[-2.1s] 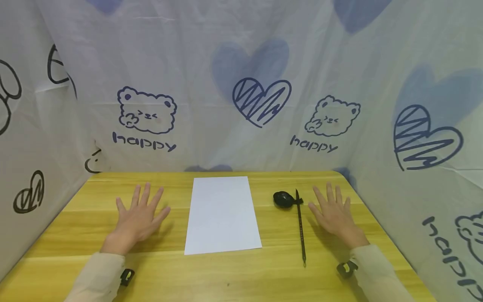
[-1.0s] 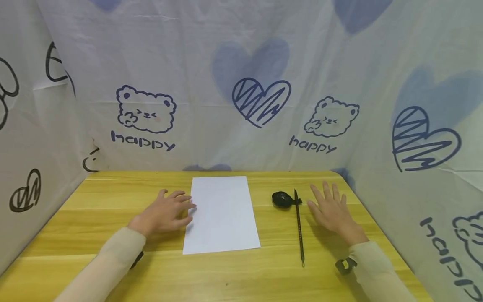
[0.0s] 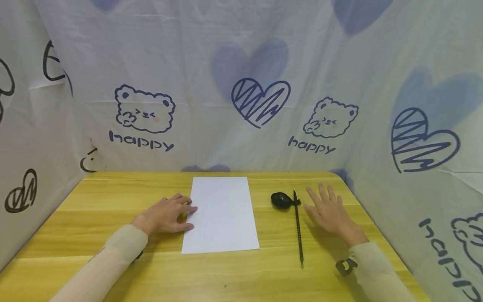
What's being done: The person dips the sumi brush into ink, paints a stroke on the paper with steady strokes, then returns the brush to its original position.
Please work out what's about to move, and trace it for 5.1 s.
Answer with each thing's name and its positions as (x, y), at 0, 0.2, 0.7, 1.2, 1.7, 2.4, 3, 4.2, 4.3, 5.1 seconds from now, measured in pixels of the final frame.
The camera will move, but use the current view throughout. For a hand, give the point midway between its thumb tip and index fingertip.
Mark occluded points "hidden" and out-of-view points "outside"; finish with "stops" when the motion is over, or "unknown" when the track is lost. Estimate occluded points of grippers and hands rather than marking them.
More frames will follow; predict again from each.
black sumi brush: (298, 226) (298, 226) (298, 226) (298, 226) (298, 226) (298, 226) (299, 226) (294, 222) (295, 218) (291, 185)
right hand: (302, 194) (300, 195) (295, 196) (295, 197) (294, 199) (294, 212) (292, 216) (289, 214) (289, 211) (285, 186)

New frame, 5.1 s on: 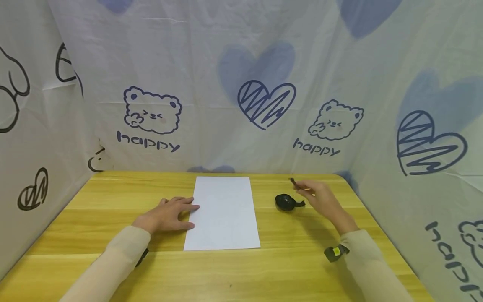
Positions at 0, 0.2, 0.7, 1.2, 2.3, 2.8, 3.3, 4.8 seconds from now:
black sumi brush: (297, 186) (298, 181) (303, 173) (309, 168) (302, 173) (303, 173) (309, 172) (309, 174)
right hand: (290, 188) (291, 183) (294, 175) (299, 169) (293, 174) (295, 174) (300, 172) (301, 174)

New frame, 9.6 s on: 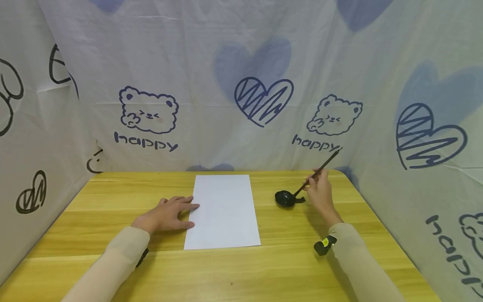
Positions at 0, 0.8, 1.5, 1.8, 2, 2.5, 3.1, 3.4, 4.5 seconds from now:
black sumi brush: (315, 173) (316, 171) (315, 165) (308, 161) (299, 160) (274, 157) (256, 161) (249, 161) (228, 170)
right hand: (307, 173) (308, 169) (307, 162) (300, 158) (293, 157) (268, 155) (251, 159) (244, 160) (225, 168)

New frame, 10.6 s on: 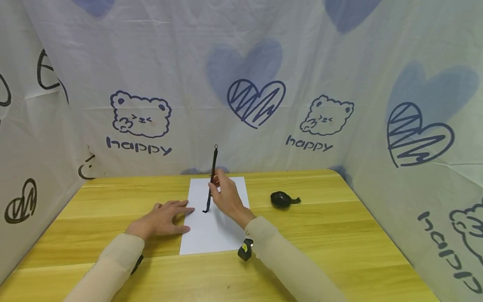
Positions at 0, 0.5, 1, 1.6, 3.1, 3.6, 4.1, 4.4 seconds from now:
black sumi brush: (212, 180) (214, 179) (215, 179) (216, 178) (226, 177) (230, 176) stops
right hand: (210, 178) (211, 178) (212, 178) (214, 178) (223, 176) (226, 175) stops

